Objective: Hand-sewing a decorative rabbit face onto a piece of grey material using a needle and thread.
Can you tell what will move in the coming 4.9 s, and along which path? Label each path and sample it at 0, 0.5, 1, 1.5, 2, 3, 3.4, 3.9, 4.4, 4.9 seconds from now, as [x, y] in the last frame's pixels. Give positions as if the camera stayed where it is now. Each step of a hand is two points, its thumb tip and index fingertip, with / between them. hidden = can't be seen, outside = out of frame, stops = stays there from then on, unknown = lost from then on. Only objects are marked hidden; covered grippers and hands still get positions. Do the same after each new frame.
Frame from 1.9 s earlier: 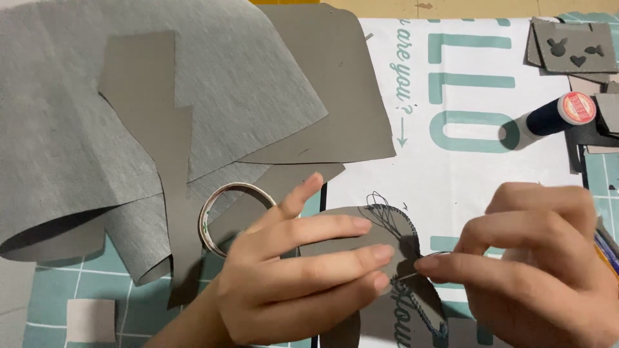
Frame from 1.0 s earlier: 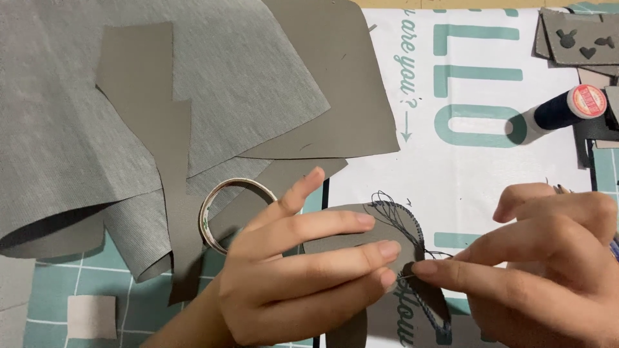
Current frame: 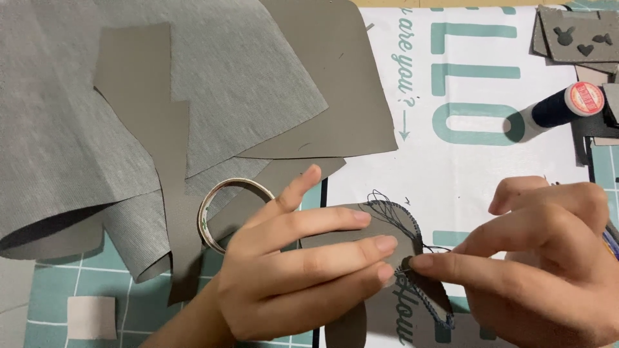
grey rabbit face cutout: [375, 232] [374, 231] [383, 279] [376, 271] [368, 255] [365, 248] [340, 242] [297, 294] [363, 271] [361, 249]
sewing needle with black thread: [404, 271] [403, 269] [403, 253] [397, 241] [390, 217] [376, 215] [410, 185] [446, 175] [374, 214] [373, 230]
left hand: [378, 267]/[387, 269] [375, 264]/[386, 266] [382, 264]/[383, 258] [380, 245]/[378, 236] [372, 227]/[379, 216] [371, 221]/[369, 218] [347, 212]/[345, 194] [302, 259]/[309, 256] [368, 254]/[396, 167] [364, 226]/[376, 157]
right hand: [462, 228]/[418, 255] [458, 226]/[414, 254] [424, 239]/[411, 245] [402, 235]/[400, 243] [392, 221]/[385, 216] [401, 223]/[381, 214] [480, 161]/[476, 189] [528, 97]/[521, 138] [455, 157]/[474, 108] [381, 239]/[378, 235]

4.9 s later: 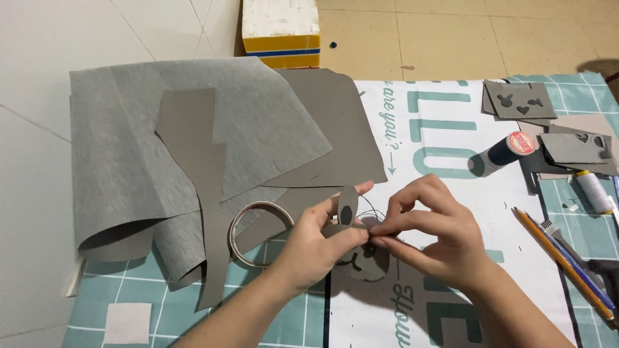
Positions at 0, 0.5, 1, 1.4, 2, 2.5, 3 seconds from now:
grey rabbit face cutout: [363, 250] [359, 247] [360, 247] [358, 254] [358, 251] [363, 251] [351, 218]
sewing needle with black thread: [370, 229] [375, 228] [437, 195] [516, 191] [518, 202] [381, 237] [441, 214]
left hand: [364, 230]/[371, 182] [361, 225]/[370, 191] [359, 230]/[371, 201] [360, 238]/[367, 216] [362, 238]/[358, 235] [366, 240]/[380, 215] [352, 209]/[342, 209]
right hand: [376, 236]/[374, 232] [387, 228]/[387, 227] [471, 174]/[487, 184] [605, 154]/[601, 159] [598, 162]/[589, 170] [388, 241]/[389, 231] [440, 240]/[446, 236]

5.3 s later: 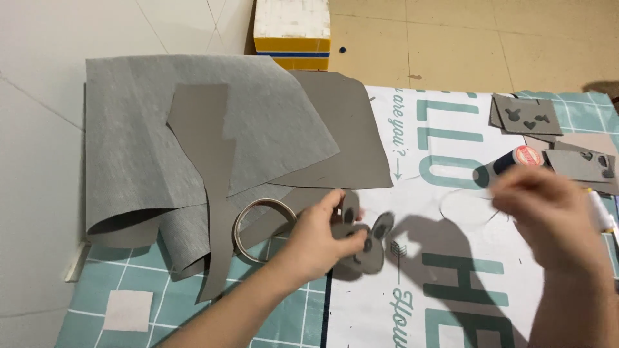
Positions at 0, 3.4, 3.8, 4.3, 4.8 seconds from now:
grey rabbit face cutout: [361, 246] [399, 252] [364, 248] [364, 249] [376, 243]
sewing needle with black thread: [488, 200] [460, 268] [443, 252] [427, 236] [414, 224]
left hand: [363, 235]/[360, 213] [225, 185]/[254, 83] [355, 256]/[351, 195] [354, 256]/[360, 203] [382, 239]/[380, 216]
right hand: [495, 196]/[499, 199] [598, 189]/outside [385, 235]/[406, 221] [376, 235]/[387, 229] [393, 216]/[405, 219]

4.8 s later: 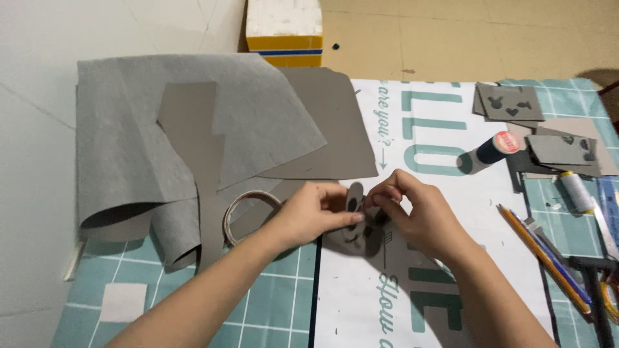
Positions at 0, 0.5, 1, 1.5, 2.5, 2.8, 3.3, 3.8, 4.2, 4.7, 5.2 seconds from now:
grey rabbit face cutout: [358, 230] [357, 247] [353, 212] [358, 213] [359, 220] [359, 220] [361, 219] [361, 224] [361, 222] [362, 232] [365, 248]
sewing needle with black thread: [372, 201] [392, 161] [385, 174] [378, 188] [367, 193] [367, 195] [367, 192] [365, 194] [364, 196] [364, 188] [352, 190]
left hand: [363, 225]/[362, 204] [356, 238]/[365, 216] [344, 203]/[360, 211] [348, 220]/[360, 222] [353, 229]/[361, 230] [352, 230]/[362, 228] [352, 230]/[363, 226] [349, 229]/[361, 230] [349, 228]/[361, 229] [364, 231]/[367, 223] [361, 228]/[363, 224]
right hand: [374, 203]/[385, 206] [419, 169]/[437, 179] [492, 179]/[492, 185] [410, 218]/[400, 218] [415, 211]/[388, 231] [413, 215]/[390, 231] [413, 210]/[390, 228] [414, 207]/[388, 231] [415, 209]/[389, 231] [401, 210]/[387, 224] [382, 215]/[379, 225]

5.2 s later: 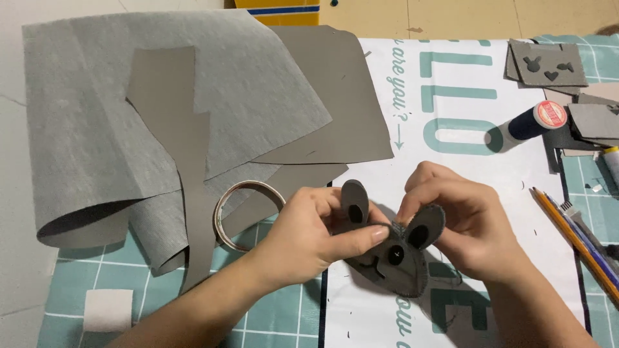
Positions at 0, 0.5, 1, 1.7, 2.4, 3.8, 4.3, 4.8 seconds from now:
grey rabbit face cutout: [386, 256] [383, 254] [375, 245] [358, 218] [302, 337] [370, 243] [374, 256] [354, 227]
sewing needle with black thread: [399, 223] [391, 223] [382, 214] [399, 207] [455, 165] [383, 217] [395, 221] [549, 180]
left hand: [383, 235]/[384, 228] [384, 230]/[375, 227] [375, 218]/[373, 213] [361, 193]/[356, 197] [318, 322]/[317, 305] [368, 217]/[353, 230] [370, 228]/[360, 234] [354, 212]/[345, 220]
right hand: [408, 215]/[403, 227] [393, 226]/[393, 228] [385, 212]/[383, 214] [436, 191]/[393, 228] [560, 106]/[516, 127] [393, 225]/[396, 225] [430, 228]/[424, 248] outside

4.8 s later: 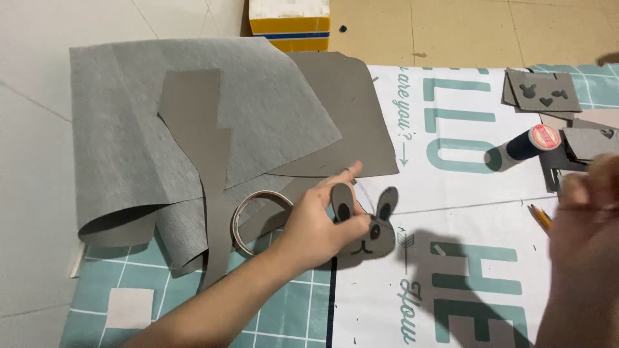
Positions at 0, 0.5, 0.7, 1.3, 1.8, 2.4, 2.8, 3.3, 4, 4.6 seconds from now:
grey rabbit face cutout: [366, 234] [369, 224] [376, 229] [379, 216] [369, 205] [392, 205] [394, 205] [385, 216] [381, 218] [384, 235]
sewing needle with black thread: [546, 197] [491, 206] [472, 209] [396, 217] [401, 226] [399, 219] [398, 216] [397, 208] [390, 212] [398, 226]
left hand: [365, 221]/[357, 227] [366, 215]/[356, 214] [373, 221]/[359, 224] [378, 214]/[370, 219] [368, 205]/[366, 207] [372, 219]/[383, 222] [369, 224]/[382, 217] [379, 219]/[372, 222] [375, 217]/[370, 224] [375, 222]/[367, 225]

